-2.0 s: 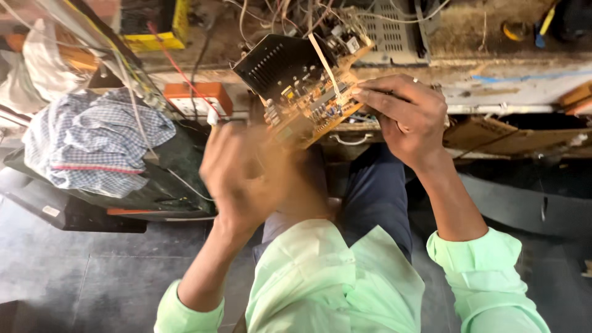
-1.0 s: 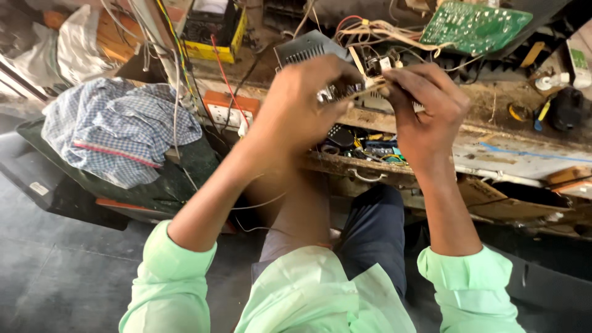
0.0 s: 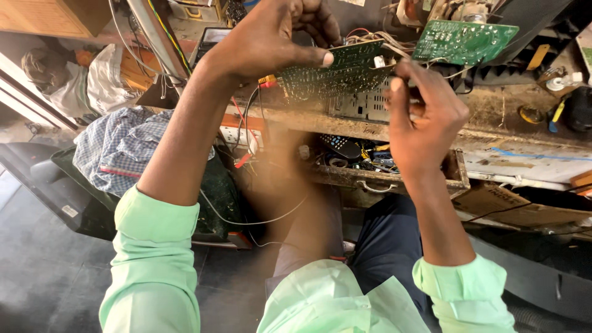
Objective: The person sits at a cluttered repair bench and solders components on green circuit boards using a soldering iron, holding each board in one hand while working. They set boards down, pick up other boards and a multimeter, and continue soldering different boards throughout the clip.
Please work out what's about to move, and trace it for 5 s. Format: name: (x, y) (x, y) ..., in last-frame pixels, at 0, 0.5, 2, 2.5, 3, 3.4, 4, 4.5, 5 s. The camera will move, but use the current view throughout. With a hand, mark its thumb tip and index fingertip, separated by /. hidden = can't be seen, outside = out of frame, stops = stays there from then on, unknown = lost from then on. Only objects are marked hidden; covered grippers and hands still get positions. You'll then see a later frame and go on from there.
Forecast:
large TV circuit board with heat sink: (333, 76) (324, 77) hidden hidden (328, 78) (356, 73) (349, 74) stops
black-handled soldering iron: hidden hidden hidden outside outside (419, 148) (382, 120) (379, 117) (379, 117)
right hand: (398, 80)/(400, 59) (347, 60)/(351, 65) outside outside outside (433, 172)/(436, 153) (393, 147)/(398, 128) stops

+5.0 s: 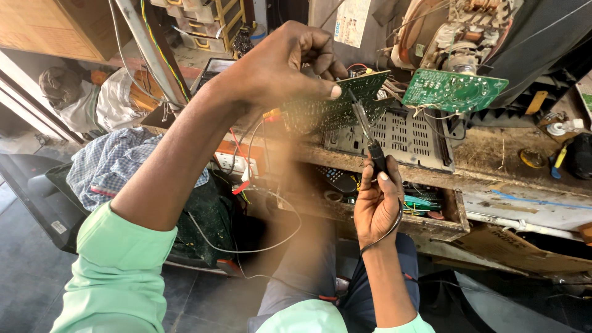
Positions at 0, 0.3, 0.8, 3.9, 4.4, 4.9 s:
black-handled soldering iron: (374, 148) (373, 148) (373, 147) (578, 204) (554, 214) (396, 158)
right hand: (383, 176)/(391, 158) (381, 176)/(388, 163) (379, 174)/(387, 158) outside (567, 233)/(576, 232) (411, 185)/(416, 171)

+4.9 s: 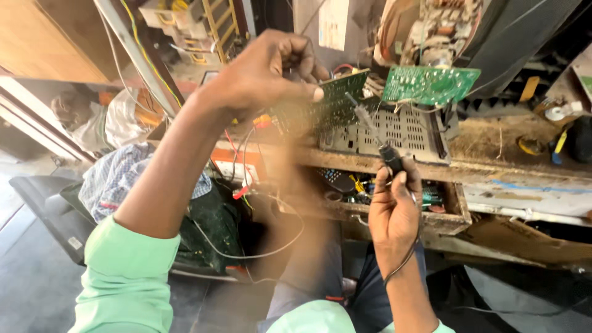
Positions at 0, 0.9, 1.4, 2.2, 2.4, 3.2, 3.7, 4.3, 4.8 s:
large TV circuit board with heat sink: (319, 106) (323, 108) (320, 108) (320, 109) (320, 109) (321, 108) (321, 108) (322, 107) (326, 119)
black-handled soldering iron: (387, 153) (372, 145) (370, 144) (368, 144) (368, 144) (368, 146) (371, 148) (380, 157) outside
left hand: (316, 97)/(298, 82) (318, 98)/(298, 88) (318, 98)/(300, 87) (317, 99)/(300, 90) (316, 99)/(299, 92) (316, 98)/(294, 89) (315, 98)/(296, 89) (318, 99)/(297, 89) (312, 116)/(296, 100)
right hand: (403, 178)/(407, 164) (388, 170)/(391, 156) (385, 169)/(388, 155) (383, 169)/(386, 154) (381, 169)/(385, 154) (384, 170)/(385, 156) (386, 170)/(388, 158) (393, 179)/(397, 166) outside

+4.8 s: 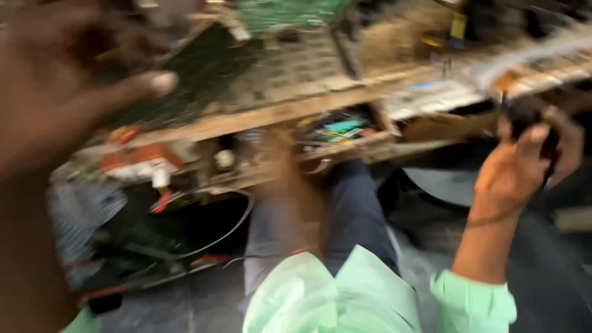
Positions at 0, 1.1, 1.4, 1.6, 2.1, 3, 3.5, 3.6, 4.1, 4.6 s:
large TV circuit board with heat sink: (190, 83) (274, 115) (275, 127) (273, 122) (289, 125) (305, 120) (307, 116) (306, 112) (313, 125) (310, 123)
left hand: (166, 86)/(132, 69) (335, 181)/(338, 156) (331, 184)/(337, 157) (332, 185)/(337, 156) (221, 173)/(215, 167) (250, 181)/(253, 185) (250, 175)/(256, 177) (249, 170)/(254, 172) (219, 185)/(220, 182) (279, 253)/(275, 244)

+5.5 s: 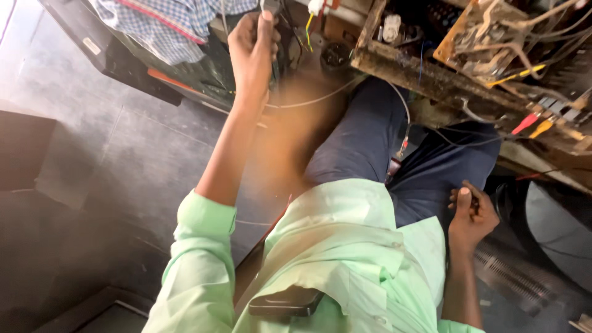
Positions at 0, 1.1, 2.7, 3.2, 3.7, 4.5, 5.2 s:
black power plug with red-taped cord: (270, 9) outside outside stops
left hand: (272, 16)/(279, 24) outside unknown
right hand: (464, 189)/(464, 182) (447, 156)/(448, 153) (456, 188)/(455, 180) (450, 185)/(450, 177) (453, 187)/(453, 179) (450, 181)/(450, 173) (452, 180)/(452, 172)

